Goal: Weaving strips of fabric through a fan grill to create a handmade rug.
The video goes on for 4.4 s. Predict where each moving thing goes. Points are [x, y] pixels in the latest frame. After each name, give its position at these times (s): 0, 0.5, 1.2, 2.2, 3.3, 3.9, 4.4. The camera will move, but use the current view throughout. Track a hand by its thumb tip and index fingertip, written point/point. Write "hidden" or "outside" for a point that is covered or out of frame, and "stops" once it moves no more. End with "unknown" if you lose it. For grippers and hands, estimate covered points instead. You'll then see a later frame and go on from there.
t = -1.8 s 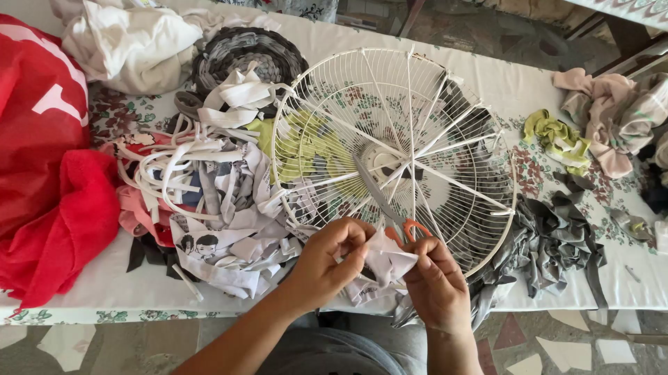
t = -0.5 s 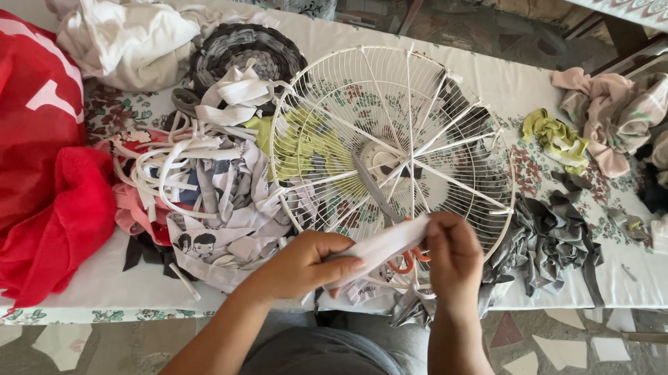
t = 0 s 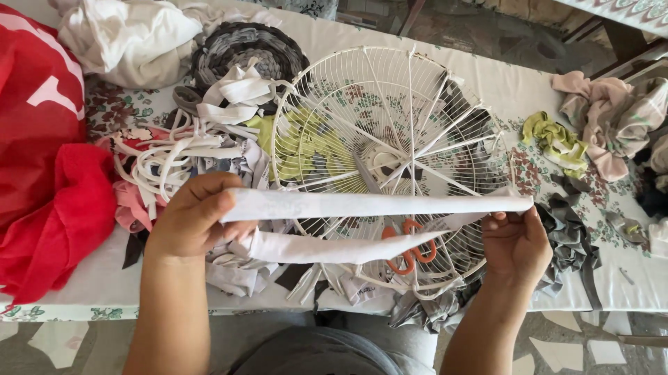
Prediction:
white printed fabric strip: [376, 205] [366, 237] [374, 242] [378, 258] [371, 260] [347, 253] [338, 242]
left hand: [231, 193]/[247, 211] [275, 255]/[284, 262] [367, 265]/[356, 254] [382, 283]/[355, 272] [367, 271]/[366, 270] [352, 237]/[358, 226] [337, 221]/[342, 211]
right hand: [535, 210]/[526, 212] [453, 218]/[438, 216] [383, 243]/[387, 236] [398, 253]/[396, 246] [389, 254]/[389, 248] [399, 237]/[405, 219] [412, 242]/[414, 215]

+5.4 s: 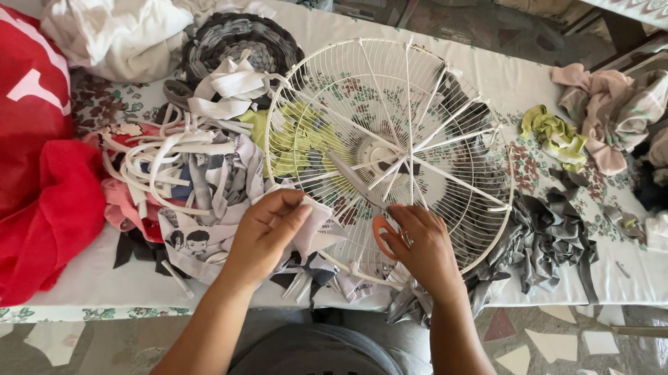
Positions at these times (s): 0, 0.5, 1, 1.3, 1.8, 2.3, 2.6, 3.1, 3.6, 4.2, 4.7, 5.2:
orange-handled scissors: [378, 205] [380, 206] [380, 206] [380, 206] [380, 206] [380, 206] [378, 204] [400, 243] [393, 256] [390, 258] [391, 271] [388, 278]
white printed fabric strip: [313, 227] [309, 236] [283, 209] [276, 198] [367, 229] [351, 266] [339, 247] [320, 237] [322, 238] [322, 240] [327, 247] [321, 269]
left hand: [307, 213]/[314, 208] [246, 187]/[261, 185] [31, 179]/[29, 150] [57, 161]/[54, 151] [341, 232]/[350, 222] [350, 262]/[356, 251] [340, 233]/[350, 217] [325, 222]/[322, 188] [327, 230]/[326, 186] [327, 233]/[328, 191] [329, 251]/[339, 220] [336, 261]/[339, 251]
right hand: [381, 235]/[387, 209] [355, 241]/[347, 238] [455, 219]/[452, 203] [463, 213]/[456, 193] [411, 238]/[405, 202] [363, 265]/[354, 268] [389, 238]/[395, 204] [397, 292]/[396, 234] [394, 301]/[384, 245] [390, 301]/[381, 249] [405, 307]/[384, 264] [416, 314]/[372, 282]

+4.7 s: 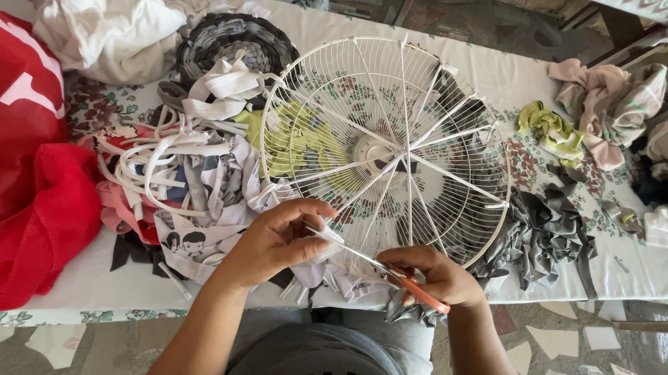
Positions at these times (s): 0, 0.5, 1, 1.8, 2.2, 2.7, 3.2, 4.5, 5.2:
orange-handled scissors: [385, 270] [381, 277] [373, 274] [337, 299] [313, 281] [306, 263] stops
white printed fabric strip: [322, 247] [316, 269] [316, 268] [223, 203] [290, 222] [341, 246] [317, 242] [418, 192] [437, 182]
left hand: [324, 251]/[333, 219] [330, 261]/[333, 250] [331, 262]/[333, 251] [97, 148]/[85, 148] [278, 210]/[292, 201] [335, 238]/[346, 230] [113, 150]/[127, 139] [317, 219]/[324, 206] [339, 220]/[346, 207]
right hand: [400, 305]/[380, 263] [411, 312]/[368, 281] [394, 296]/[369, 279] [365, 331]/[342, 295] [317, 286]/[319, 256] [357, 276]/[367, 245] [568, 151]/[553, 154] [353, 224]/[339, 219] [343, 226]/[338, 192]

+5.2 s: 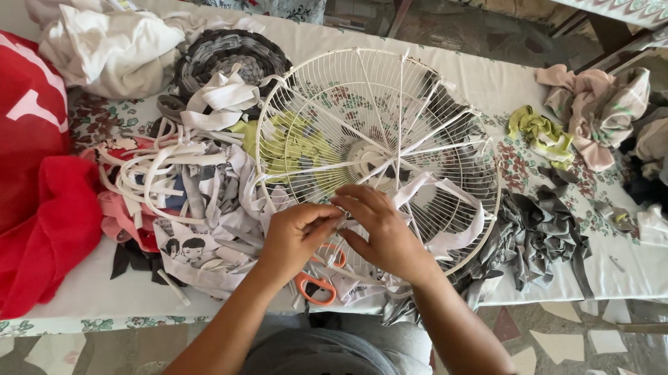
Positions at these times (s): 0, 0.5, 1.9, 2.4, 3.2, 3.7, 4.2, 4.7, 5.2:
white printed fabric strip: [428, 185] [427, 184] [457, 234] [458, 235] [455, 226] [450, 233] stops
left hand: [334, 226]/[341, 213] [327, 209]/[333, 203] [260, 205]/[267, 198] [253, 193]/[258, 190] [267, 178]/[269, 173] [258, 210]/[265, 182] [264, 224]/[266, 200] [264, 224]/[266, 199] [259, 211]/[257, 204]
right hand: [338, 231]/[331, 198] [342, 217]/[330, 200] [274, 193]/[285, 194] [273, 187]/[276, 182] [279, 182]/[273, 179] [272, 208]/[267, 216] [264, 215]/[267, 218] [270, 209]/[272, 219] [270, 214]/[270, 203]

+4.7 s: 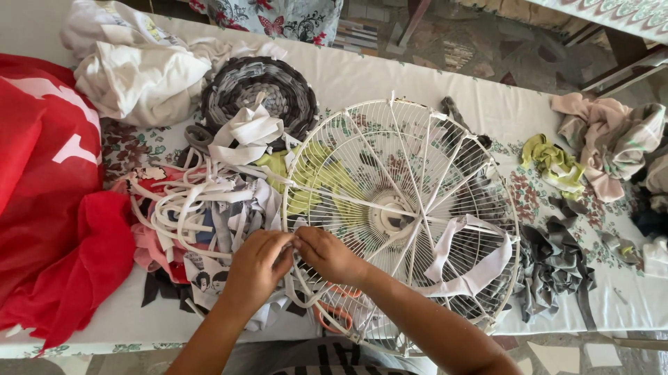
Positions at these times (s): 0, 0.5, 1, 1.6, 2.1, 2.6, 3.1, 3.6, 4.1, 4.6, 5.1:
left hand: [288, 257]/[292, 235] [285, 245]/[283, 238] [289, 245]/[286, 240] [287, 246]/[285, 242] [282, 253]/[279, 243] [284, 249]/[285, 245] [286, 249]/[288, 246] [285, 245]/[283, 245] [284, 260]/[279, 255] [275, 258]/[267, 259] [284, 266]/[275, 275]
right hand: [295, 243]/[296, 251] [294, 247]/[295, 238] [293, 248]/[295, 239] [296, 242]/[291, 239] [294, 245]/[289, 245] [299, 249]/[295, 243] [296, 260]/[295, 253] [294, 260]/[287, 256] [297, 258]/[287, 256] [301, 250]/[297, 249] [304, 249]/[294, 242]

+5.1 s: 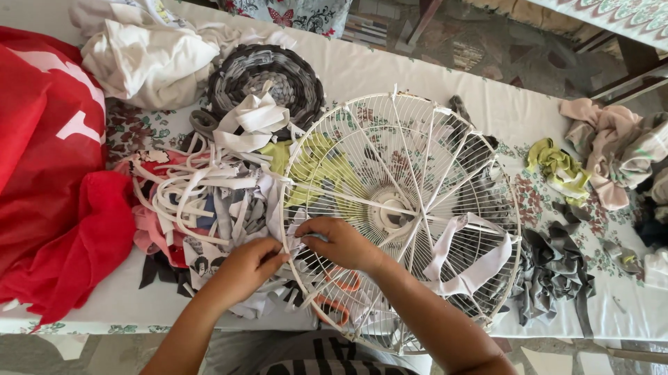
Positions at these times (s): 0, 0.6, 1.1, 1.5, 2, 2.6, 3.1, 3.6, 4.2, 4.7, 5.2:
left hand: [286, 258]/[277, 267] [277, 259]/[286, 245] [283, 255]/[294, 233] [287, 245]/[291, 240] [290, 241]/[287, 241] [284, 241]/[295, 230] [289, 243]/[286, 238] [289, 254]/[285, 246] [288, 250]/[285, 249] [275, 247]/[270, 253] [264, 231]/[263, 237]
right hand: [308, 242]/[298, 235] [299, 244]/[285, 243] [297, 242]/[303, 259] [301, 235]/[300, 247] [300, 251]/[298, 241] [296, 234]/[295, 237] [296, 243]/[294, 229] [304, 252]/[294, 245] [300, 240]/[292, 239] [313, 227]/[314, 236] [322, 237]/[318, 222]

